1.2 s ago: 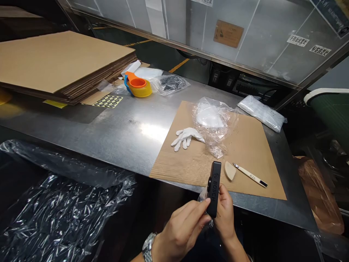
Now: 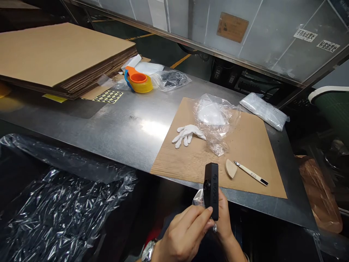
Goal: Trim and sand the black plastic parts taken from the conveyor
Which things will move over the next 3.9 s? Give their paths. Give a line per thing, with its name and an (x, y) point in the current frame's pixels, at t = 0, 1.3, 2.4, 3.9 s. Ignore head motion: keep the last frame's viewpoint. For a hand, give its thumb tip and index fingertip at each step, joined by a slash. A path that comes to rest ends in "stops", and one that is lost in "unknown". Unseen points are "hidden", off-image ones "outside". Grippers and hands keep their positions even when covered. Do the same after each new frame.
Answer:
black plastic housing: (212, 191) (215, 188) (204, 196) (197, 182)
small clear plastic bag: (200, 198) (200, 190) (199, 161) (201, 177)
left hand: (207, 222)/(215, 211) (195, 190)/(200, 188) (194, 170)/(192, 174) (199, 185)/(201, 189)
right hand: (204, 196)/(206, 196) (216, 188)/(211, 188) (209, 198)/(202, 195) (207, 177)/(206, 187)

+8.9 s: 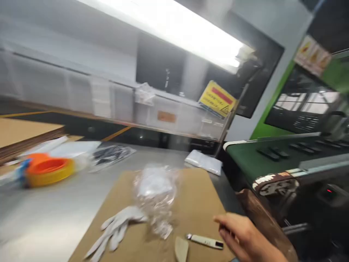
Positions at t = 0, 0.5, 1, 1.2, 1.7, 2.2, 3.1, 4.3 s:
black plastic housing: hidden (267, 153) outside outside outside outside outside outside
beige wedge-shaped sanding block: (182, 249) (181, 246) (181, 244) (181, 244) outside outside outside outside
right hand: (229, 217)/(220, 209) (277, 145)/(273, 145) (187, 257)/(184, 236) (176, 257)/(177, 242) outside outside outside outside

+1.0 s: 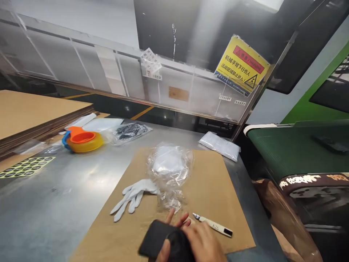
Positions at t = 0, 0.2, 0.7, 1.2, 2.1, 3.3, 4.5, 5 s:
black plastic housing: (166, 242) outside outside outside outside outside outside outside
beige wedge-shaped sanding block: (182, 232) (183, 230) outside outside outside outside (185, 233) (185, 233)
cream utility knife with black end: (214, 226) (214, 226) (214, 226) (214, 226) (214, 226) (214, 226) (213, 221) (199, 258)
left hand: (158, 242)/(161, 215) outside/(155, 228) outside outside outside outside outside outside/(111, 260)
right hand: (187, 246)/(186, 224) (178, 239)/(181, 223) outside outside outside outside/(179, 251) (212, 222)/(211, 225) unknown

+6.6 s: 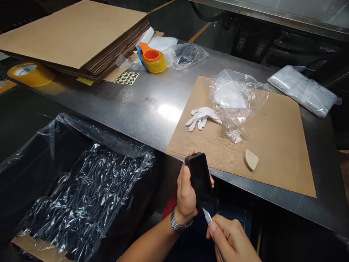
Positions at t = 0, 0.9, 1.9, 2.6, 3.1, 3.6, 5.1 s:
black plastic housing: (200, 182) (190, 184) hidden (200, 184) (201, 186) (203, 187) (206, 186)
cream utility knife with black end: (215, 234) (211, 227) (223, 219) (229, 221) (229, 222) (230, 221) (229, 215)
left hand: (186, 165)/(192, 151) (171, 178)/(174, 157) unknown
right hand: (206, 219)/(207, 244) (216, 226)/(210, 215) (228, 224)/(221, 212) (230, 225)/(226, 207) (231, 227)/(227, 210) (231, 226)/(226, 208) (230, 218)/(231, 228)

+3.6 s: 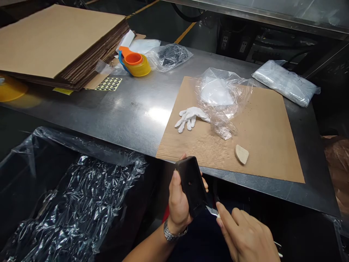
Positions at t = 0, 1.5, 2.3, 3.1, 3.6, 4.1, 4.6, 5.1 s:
black plastic housing: (192, 186) (196, 185) (205, 185) (215, 208) (215, 212) (213, 203) (232, 208) (229, 204)
cream utility knife with black end: (220, 217) (220, 211) (265, 151) (270, 159) stops
left hand: (176, 170)/(184, 155) (184, 169)/(189, 155) (200, 166)/(217, 175) (215, 182)/(223, 194) (211, 183)/(230, 209) (210, 179)/(215, 172) (234, 215)/(227, 177) (228, 204)/(236, 188)
right hand: (223, 221)/(218, 204) (222, 213)/(225, 223) (264, 154)/(263, 150) (210, 210)/(203, 211) (236, 171)/(230, 177) (217, 199)/(216, 202) (231, 184)/(227, 174) (235, 182)/(233, 191)

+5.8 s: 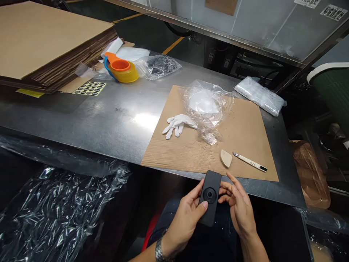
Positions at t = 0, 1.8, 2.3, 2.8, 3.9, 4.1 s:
black plastic housing: (209, 198) hidden (198, 140) (198, 140) (198, 154) (202, 159)
small clear plastic bag: hidden hidden hidden (203, 114) (178, 143) (169, 144)
right hand: (229, 184)/(225, 173) (210, 133)/(205, 129) (204, 104)/(205, 110) (209, 108)/(212, 115) (202, 151)/(203, 152) (206, 163)/(205, 166)

